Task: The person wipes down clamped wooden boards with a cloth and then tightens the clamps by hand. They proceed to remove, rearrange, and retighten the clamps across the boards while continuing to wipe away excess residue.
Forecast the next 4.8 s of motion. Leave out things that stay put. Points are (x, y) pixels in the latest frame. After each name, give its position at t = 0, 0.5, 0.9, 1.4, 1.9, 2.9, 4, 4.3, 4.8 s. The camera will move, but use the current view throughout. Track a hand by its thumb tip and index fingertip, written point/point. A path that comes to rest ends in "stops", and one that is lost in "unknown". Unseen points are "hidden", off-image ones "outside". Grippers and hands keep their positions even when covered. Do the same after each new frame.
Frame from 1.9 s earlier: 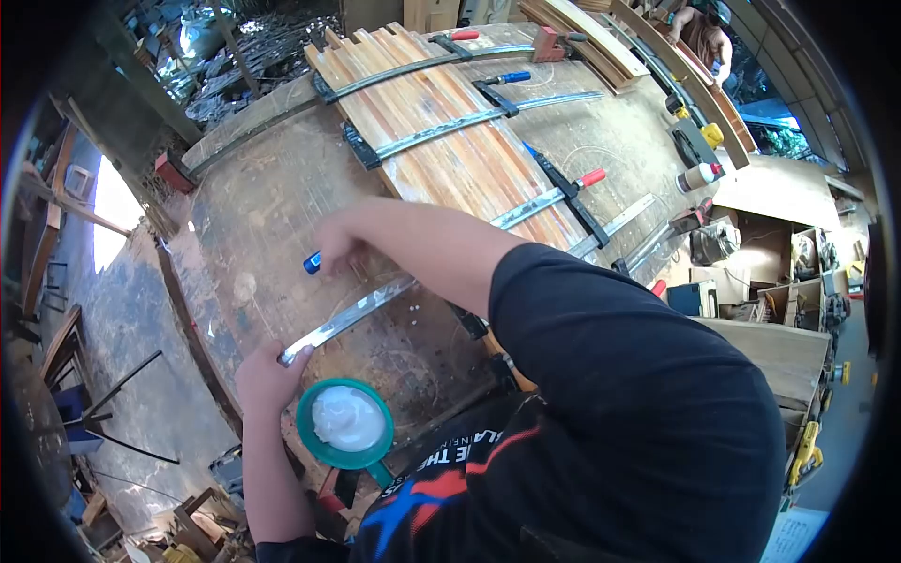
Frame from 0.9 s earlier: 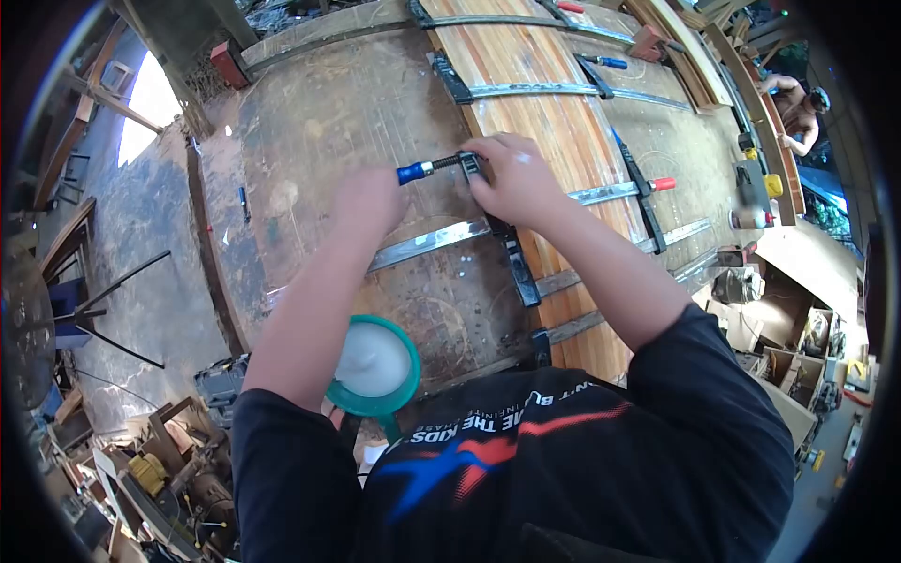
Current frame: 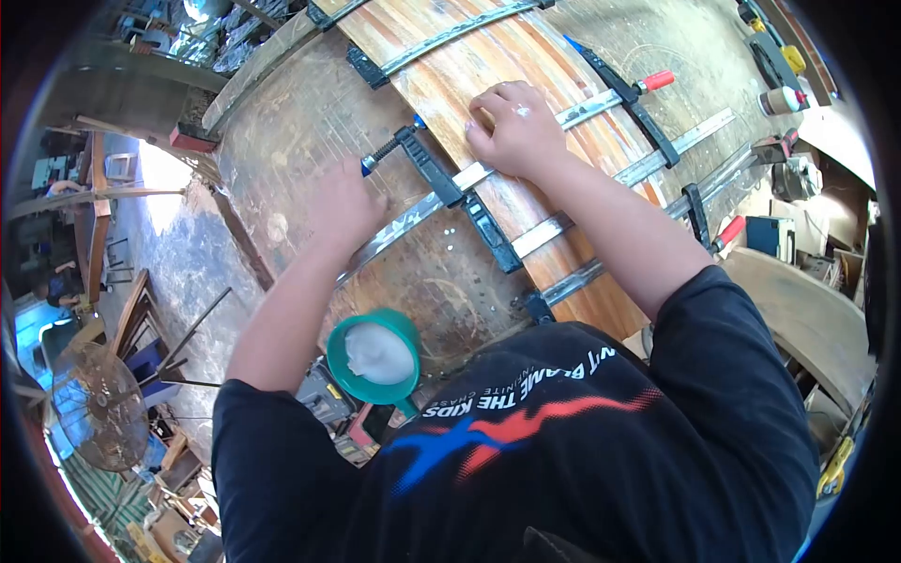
left hand: (385, 177)/(355, 169) (382, 187)/(355, 190) (381, 183)/(362, 194) (389, 173)/(358, 174) (391, 176)/(365, 166) (366, 142)/(366, 179) (324, 179)/(334, 188) (319, 178)/(332, 183) (326, 184)/(328, 186)

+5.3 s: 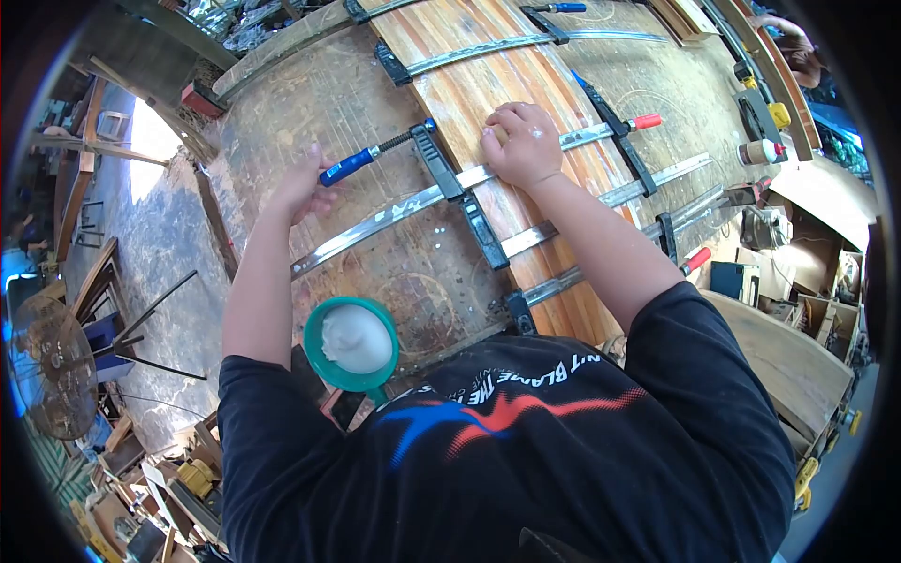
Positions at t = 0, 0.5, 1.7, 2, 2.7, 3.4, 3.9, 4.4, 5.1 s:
left hand: (332, 164)/(335, 167) (332, 149)/(333, 153) (435, 125)/(427, 129) (420, 124)/(416, 122) (334, 164)/(330, 173) (328, 157)/(335, 174) (345, 161)/(344, 169) (326, 158)/(329, 166) (300, 224)/(285, 210)
right hand: (493, 129)/(494, 126) (492, 129)/(494, 126) (493, 128)/(495, 125) (494, 129)/(495, 126) (493, 128)/(496, 125) (494, 129)/(496, 126) (495, 129)/(496, 125) (495, 129)/(496, 126) (476, 194)/(490, 167)

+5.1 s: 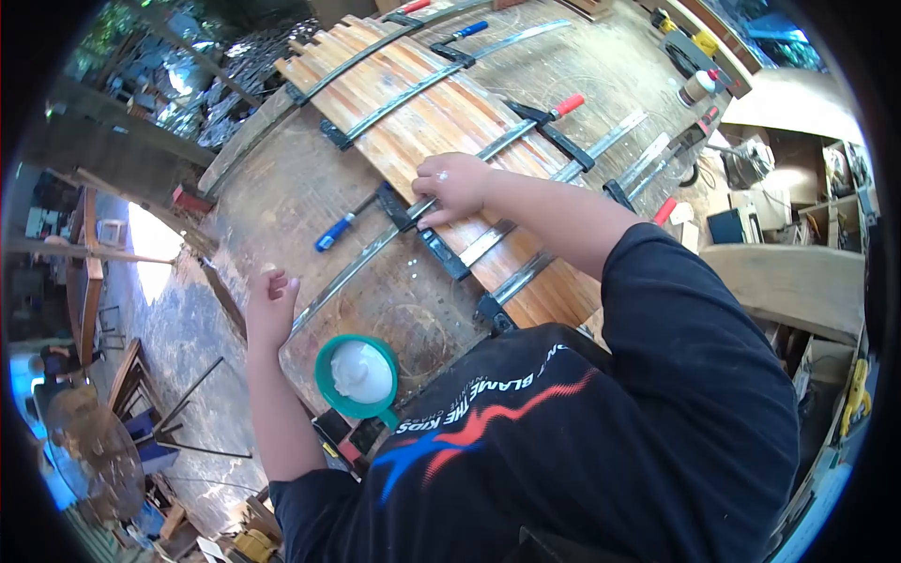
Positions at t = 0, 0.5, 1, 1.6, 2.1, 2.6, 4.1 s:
blue-handled steel bar clamp: (412, 215) (383, 188) (383, 172) outside (617, 110) (640, 143) outside
white wiping cloth: (359, 372) (359, 372) (359, 372) (359, 372) (359, 372) (359, 372) (345, 398)
left hand: (291, 282)/(278, 274) (275, 433)/(258, 418) (458, 433)/(423, 420) (545, 343)/(523, 316) (501, 266)/(522, 258) (551, 322)/(534, 310) (470, 498)/(459, 459)
right hand: (423, 221)/(430, 194) (405, 186)/(404, 177) (394, 166)/(390, 165) outside (648, 58)/(632, 63) (649, 112)/(644, 125) (360, 400)/(356, 389)

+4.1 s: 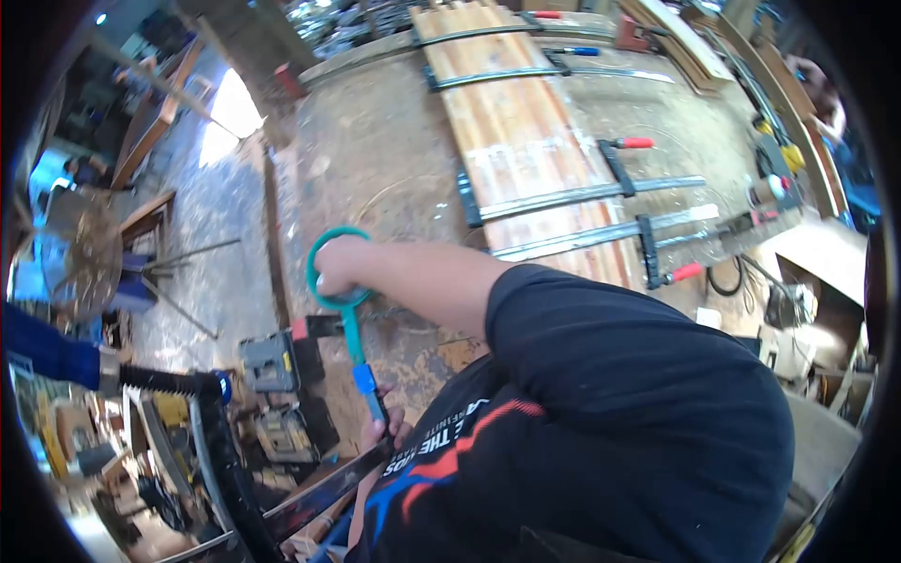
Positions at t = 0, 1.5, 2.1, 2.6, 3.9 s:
blue-handled steel bar clamp: (275, 524) (313, 513) (337, 519) (358, 512) (527, 537)
white wiping cloth: (324, 277) (457, 122) (466, 128) (490, 105) (585, 176)
left hand: (374, 422)/(387, 386) (385, 401)/(392, 361) (413, 401)/(420, 359) (447, 387)/(450, 345) (559, 400)/(532, 360)
right hand: (335, 287)/(337, 278) (464, 135)/(454, 128) (481, 143)/(472, 137) (505, 113)/(500, 113) (600, 171)/(592, 167)

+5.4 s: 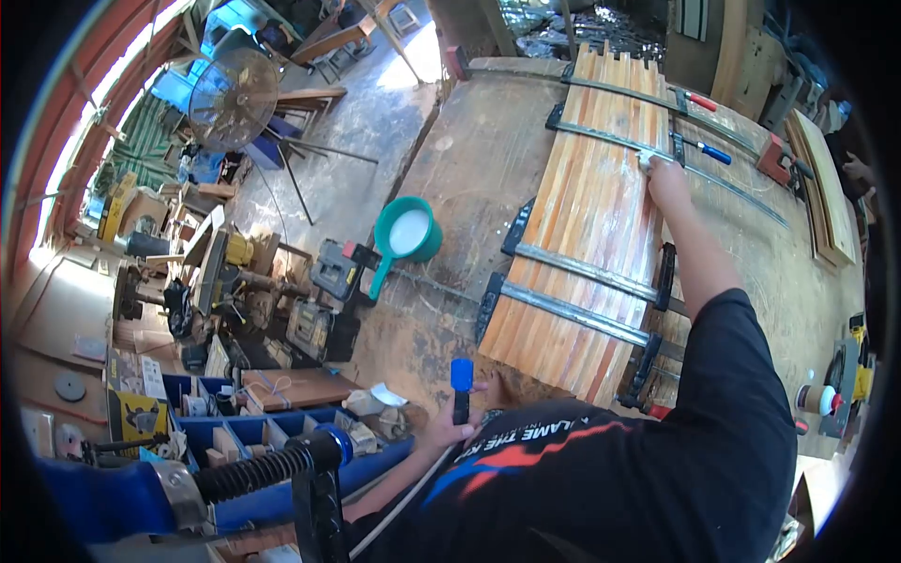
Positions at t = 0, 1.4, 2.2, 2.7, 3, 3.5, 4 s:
blue-handled steel bar clamp: (359, 546) (346, 450) (273, 398) (481, 234) (658, 273) (654, 237) (655, 237)
white wiping cloth: (646, 160) (550, 241) (408, 223) stops
left hand: (471, 431)/(481, 383) (436, 382)/(462, 351) (346, 355)/(368, 333) (391, 310)/(394, 291) (465, 237)/(453, 230) (542, 156)/(529, 168) (544, 164)/(533, 173)
right hand: (654, 169)/(652, 169) (563, 247)/(556, 239) (391, 253)/(390, 240) (422, 301)/(454, 211) (675, 259)/(663, 234) (731, 250)/(719, 257) (724, 240)/(718, 264)

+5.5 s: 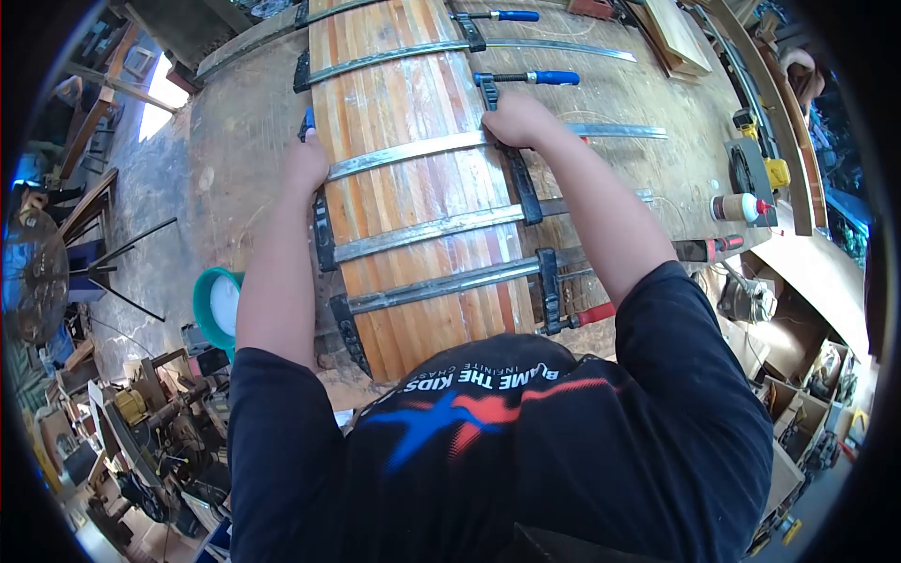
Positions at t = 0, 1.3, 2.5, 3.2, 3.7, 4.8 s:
left hand: (310, 130)/(301, 147) (312, 124)/(313, 147) (298, 137)/(302, 148) (308, 121)/(293, 139) (307, 123)/(296, 132) (296, 121)/(272, 146)
right hand: (483, 116)/(502, 119) (484, 94)/(496, 105) (501, 112)/(498, 113) (545, 142)/(545, 107) (687, 403)/(693, 395) (677, 128)/(662, 85)

